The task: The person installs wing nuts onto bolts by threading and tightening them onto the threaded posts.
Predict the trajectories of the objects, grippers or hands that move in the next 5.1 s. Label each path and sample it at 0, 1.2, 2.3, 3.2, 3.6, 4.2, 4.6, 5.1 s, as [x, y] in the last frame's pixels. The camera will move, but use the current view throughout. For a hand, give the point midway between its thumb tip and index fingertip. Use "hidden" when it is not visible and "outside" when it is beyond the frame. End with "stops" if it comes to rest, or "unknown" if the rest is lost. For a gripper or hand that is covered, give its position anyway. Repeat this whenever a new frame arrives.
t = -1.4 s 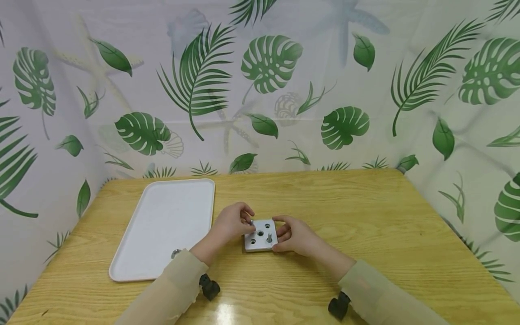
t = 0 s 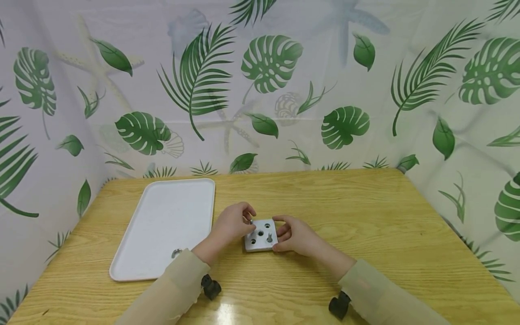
left hand: [263, 217] [264, 217] [261, 218] [261, 218] [262, 218] [261, 220] [257, 221] [238, 229]

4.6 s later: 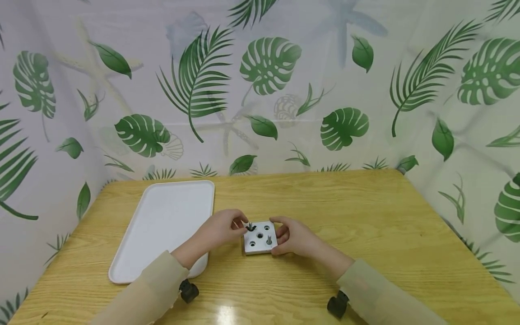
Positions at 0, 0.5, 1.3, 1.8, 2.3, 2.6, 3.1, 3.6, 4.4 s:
left hand: [256, 222] [238, 231] [211, 235] [196, 240] [193, 247] [193, 247] [192, 249] [189, 249] [193, 245]

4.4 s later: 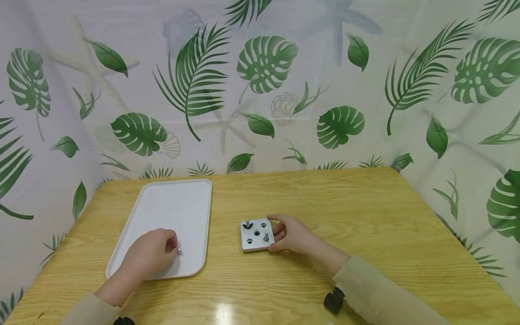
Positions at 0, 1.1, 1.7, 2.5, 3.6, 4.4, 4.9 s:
silver wing nut: [179, 250] [192, 238] [204, 234] [231, 223] [263, 224] [268, 230] [269, 231]
left hand: [191, 244] [206, 232] [217, 228] [240, 217] [269, 217] [274, 223] [276, 226]

